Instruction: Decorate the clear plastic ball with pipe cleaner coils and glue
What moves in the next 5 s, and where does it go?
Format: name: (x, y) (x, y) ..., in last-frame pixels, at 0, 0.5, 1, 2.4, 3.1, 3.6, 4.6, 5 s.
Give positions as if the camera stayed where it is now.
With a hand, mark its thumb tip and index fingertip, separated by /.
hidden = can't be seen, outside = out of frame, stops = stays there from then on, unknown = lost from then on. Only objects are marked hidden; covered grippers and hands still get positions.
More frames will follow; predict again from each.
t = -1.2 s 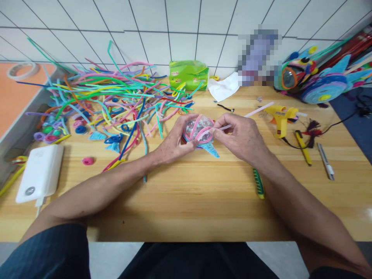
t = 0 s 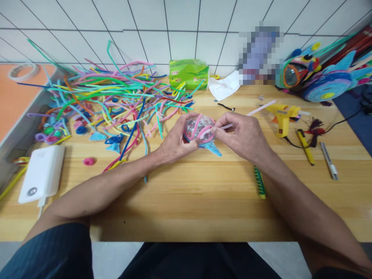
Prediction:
clear plastic ball with blue fins: (201, 129) (200, 129) (200, 129) (199, 131) (196, 132) (197, 132) (192, 129) (192, 127)
light pink pipe cleaner: (242, 117) (243, 120) (242, 120) (243, 119) (240, 121) (239, 120) (242, 123) (243, 131)
left hand: (201, 143)/(200, 117) (201, 142)/(201, 117) (203, 142)/(202, 118) (200, 141)/(202, 116) (204, 140)/(202, 123) (204, 140)/(203, 121) (198, 135)/(195, 116) (198, 130)/(191, 114)
right hand: (214, 130)/(215, 132) (207, 132)/(214, 133) (207, 132)/(213, 134) (212, 130)/(212, 131) (207, 134)/(209, 135) (212, 132)/(212, 135) (210, 132)/(206, 135) (206, 136)/(201, 137)

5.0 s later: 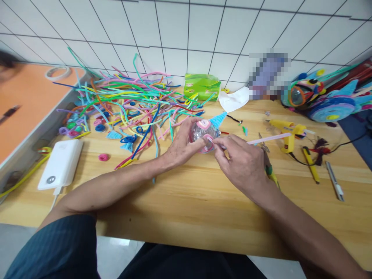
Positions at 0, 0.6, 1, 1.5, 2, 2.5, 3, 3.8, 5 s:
light pink pipe cleaner: (252, 143) (246, 146) (247, 147) (238, 155) (219, 148) (216, 146) (234, 151) (234, 158) (232, 157)
yellow hot glue gun: (289, 130) (289, 130) (289, 130) (289, 130) (289, 130) (289, 130) (289, 130) (277, 128) (260, 146)
left hand: (210, 138)/(203, 123) (207, 137)/(199, 122) (208, 141)/(202, 122) (203, 136)/(197, 121) (205, 137)/(196, 122) (207, 140)/(198, 122) (209, 145)/(202, 124) (214, 151)/(207, 124) (216, 154)/(210, 125)
right hand: (216, 144)/(211, 145) (214, 145)/(209, 143) (214, 144)/(211, 143) (226, 156)/(211, 141) (212, 163)/(210, 141) (209, 164)/(209, 143) (302, 156)/(303, 158) (258, 141)/(264, 145) (253, 154)/(250, 157)

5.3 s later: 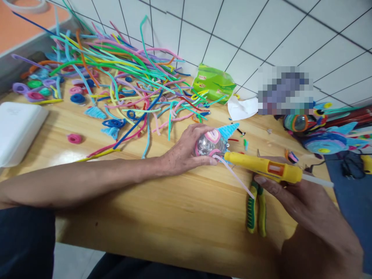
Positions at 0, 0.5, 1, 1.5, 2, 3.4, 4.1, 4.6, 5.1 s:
yellow hot glue gun: (267, 169) (267, 169) (267, 169) (267, 169) (267, 170) (266, 171) (276, 170) (310, 156) (305, 157)
right hand: (258, 175)/(254, 180) (256, 175)/(256, 182) (257, 176)/(255, 181) (257, 175)/(257, 183) (258, 176)/(258, 183) (258, 177)/(256, 183) (263, 177)/(262, 181) (295, 156)/(292, 156) unknown

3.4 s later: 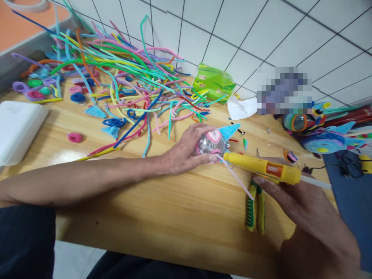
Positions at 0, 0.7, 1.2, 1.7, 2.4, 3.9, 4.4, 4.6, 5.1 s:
light pink pipe cleaner: (236, 177) (236, 173) (239, 175) (239, 175) (230, 167) hidden hidden hidden hidden
yellow hot glue gun: (266, 170) (275, 169) (308, 155) (302, 156) (292, 157) stops
left hand: (217, 163)/(218, 130) (216, 162)/(218, 132) (215, 159)/(217, 131) (216, 160)/(216, 132) (216, 158)/(215, 130) (218, 154)/(214, 131) (217, 152)/(211, 131) (216, 151)/(211, 130) (215, 149)/(210, 131)
right hand: (257, 175)/(256, 181) (263, 175)/(261, 180) (294, 155)/(291, 156) unknown

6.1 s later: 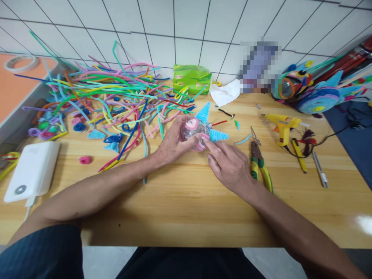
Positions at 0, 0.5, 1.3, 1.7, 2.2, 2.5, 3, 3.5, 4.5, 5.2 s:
right hand: (211, 153)/(202, 140) (211, 153)/(203, 137) (213, 154)/(203, 137) (212, 154)/(203, 138) (212, 153)/(204, 138) (211, 155)/(203, 137) (212, 154)/(205, 141) (212, 156)/(204, 141) (212, 156)/(208, 135) (216, 153)/(211, 135)

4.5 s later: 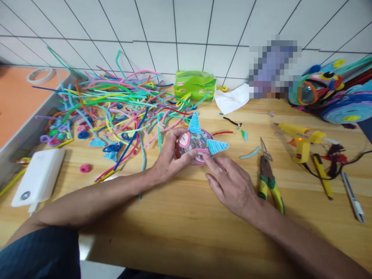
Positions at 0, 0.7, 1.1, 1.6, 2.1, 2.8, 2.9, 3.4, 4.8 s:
right hand: (211, 172)/(205, 153) (217, 170)/(207, 154) (219, 171)/(211, 154) (218, 172)/(208, 155) (215, 170)/(210, 154) (214, 169)/(210, 152) (215, 168)/(210, 151) (215, 169)/(208, 150) (219, 168)/(211, 150)

